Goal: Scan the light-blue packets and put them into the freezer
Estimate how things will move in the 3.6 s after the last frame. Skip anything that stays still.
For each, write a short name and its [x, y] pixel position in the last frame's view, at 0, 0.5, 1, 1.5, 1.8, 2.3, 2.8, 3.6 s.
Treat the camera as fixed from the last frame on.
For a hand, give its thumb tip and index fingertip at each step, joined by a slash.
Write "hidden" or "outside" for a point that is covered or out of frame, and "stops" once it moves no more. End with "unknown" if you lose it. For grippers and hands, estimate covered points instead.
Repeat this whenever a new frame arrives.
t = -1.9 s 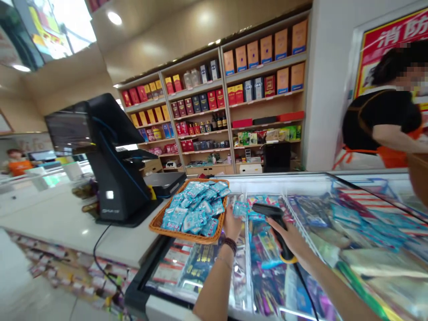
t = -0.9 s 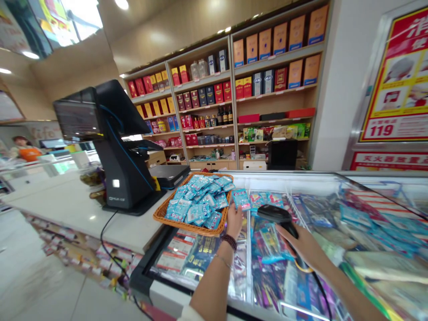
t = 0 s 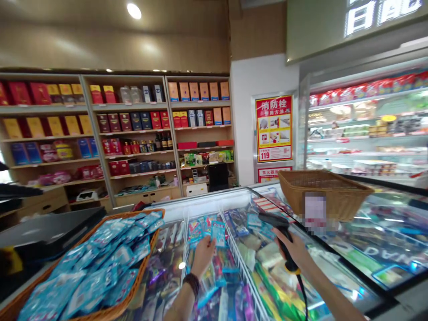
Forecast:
black handheld barcode scanner: [279, 228] [305, 233] [245, 230] [193, 246] [204, 240] [206, 239] [207, 238] [199, 251]
light-blue packet: [217, 234] [259, 220] hidden hidden hidden hidden hidden hidden
light-blue packet: hidden hidden hidden hidden hidden [136, 237] [179, 235] [175, 241]
left hand: [217, 237]/[212, 247] [263, 228]/[260, 222] [197, 235]/[200, 222] [119, 260]/[122, 245] [100, 288]/[114, 260] [139, 245]/[137, 233] [177, 233]/[176, 230] [172, 240]/[169, 238]
right hand: [270, 228]/[279, 242] [294, 233]/[303, 247] [237, 233]/[243, 245] [184, 253]/[194, 265] [196, 245]/[201, 256] [198, 244]/[203, 256] [200, 245]/[207, 261] [194, 260]/[204, 272]

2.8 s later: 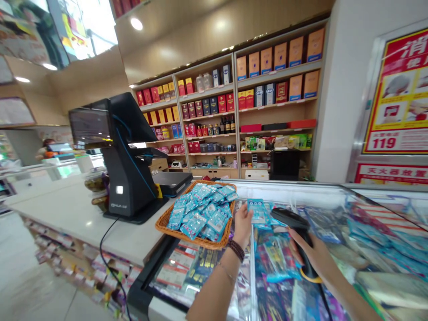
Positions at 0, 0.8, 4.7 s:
black handheld barcode scanner: [296, 226] [284, 234] [302, 236]
left hand: [255, 209]/[253, 206] [249, 213]/[244, 211] unknown
right hand: [288, 229]/[294, 248] [279, 240]/[290, 256] [297, 240]/[308, 259]

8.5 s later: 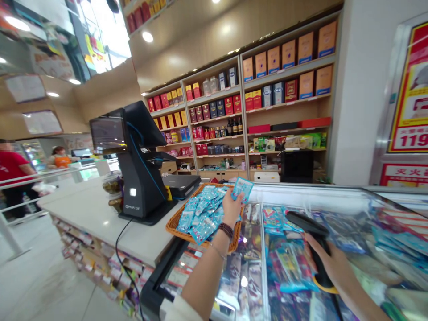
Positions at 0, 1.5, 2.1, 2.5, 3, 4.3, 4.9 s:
black handheld barcode scanner: [312, 231] [354, 239] outside outside [353, 232] [324, 233] [342, 236]
light-blue packet: [242, 190] [277, 216] [412, 240] [405, 244] hidden hidden hidden
light-blue packet: hidden hidden hidden hidden hidden [233, 190] [280, 220]
light-blue packet: hidden hidden hidden hidden hidden [243, 206] [256, 232]
light-blue packet: hidden hidden hidden hidden hidden [239, 211] [255, 219]
left hand: [242, 193]/[240, 192] [282, 220]/[276, 221] outside/[409, 243] [381, 242]/[358, 221] [248, 204]/[249, 194] [231, 188]/[234, 190] [273, 209]/[291, 223]
right hand: [303, 233]/[306, 252] [341, 238]/[347, 257] outside outside [338, 230]/[341, 246] [310, 238]/[318, 254] [330, 236]/[333, 253]

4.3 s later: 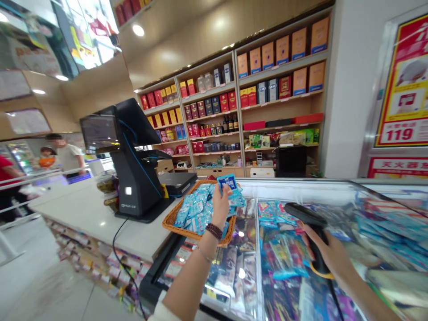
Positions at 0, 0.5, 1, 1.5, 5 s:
black handheld barcode scanner: [311, 222] [326, 225] [311, 227] [301, 230] [318, 229]
light-blue packet: [227, 185] [272, 213] [268, 213] [263, 211] [268, 213]
light-blue packet: [235, 200] [245, 226] stops
light-blue packet: [232, 205] [247, 214] stops
left hand: [226, 184]/[228, 185] [265, 202]/[282, 214] [258, 204]/[273, 210] [252, 203]/[269, 206] [268, 214]/[266, 216]
right hand: [299, 227]/[306, 242] [316, 224]/[318, 240] [303, 230]/[312, 250] [296, 238]/[309, 256] [311, 231]/[318, 250]

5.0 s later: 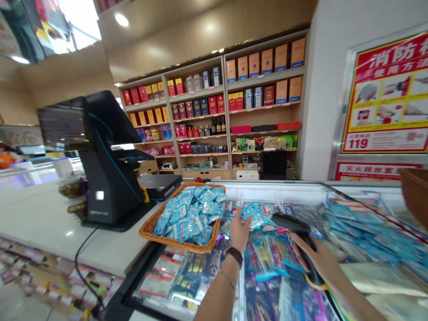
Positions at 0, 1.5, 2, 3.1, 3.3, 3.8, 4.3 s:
black handheld barcode scanner: [296, 230] [365, 239] outside [293, 223] [294, 226] [288, 231] [287, 232]
light-blue packet: [251, 215] hidden [359, 223] hidden hidden hidden hidden
light-blue packet: [226, 230] [226, 230] [226, 230] [236, 226] [246, 225] [260, 224] [281, 226]
right hand: [290, 232]/[296, 250] [354, 239]/[362, 259] outside [285, 226]/[292, 241] [286, 230]/[293, 248] [282, 236]/[290, 253] [280, 239]/[291, 257]

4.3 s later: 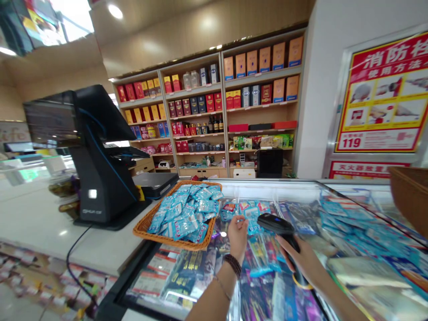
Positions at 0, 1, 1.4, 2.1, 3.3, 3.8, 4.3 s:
black handheld barcode scanner: [281, 229] outside outside [281, 219] [277, 230] [272, 235] [295, 228]
light-blue packet: [278, 224] [330, 230] [341, 223] hidden hidden hidden hidden
light-blue packet: [227, 215] [227, 215] [227, 215] [232, 219] [239, 221] [241, 221] [248, 225]
right hand: [273, 236]/[284, 253] outside outside [274, 222]/[280, 237] [272, 237]/[281, 252] [269, 246]/[275, 253] [292, 236]/[300, 250]

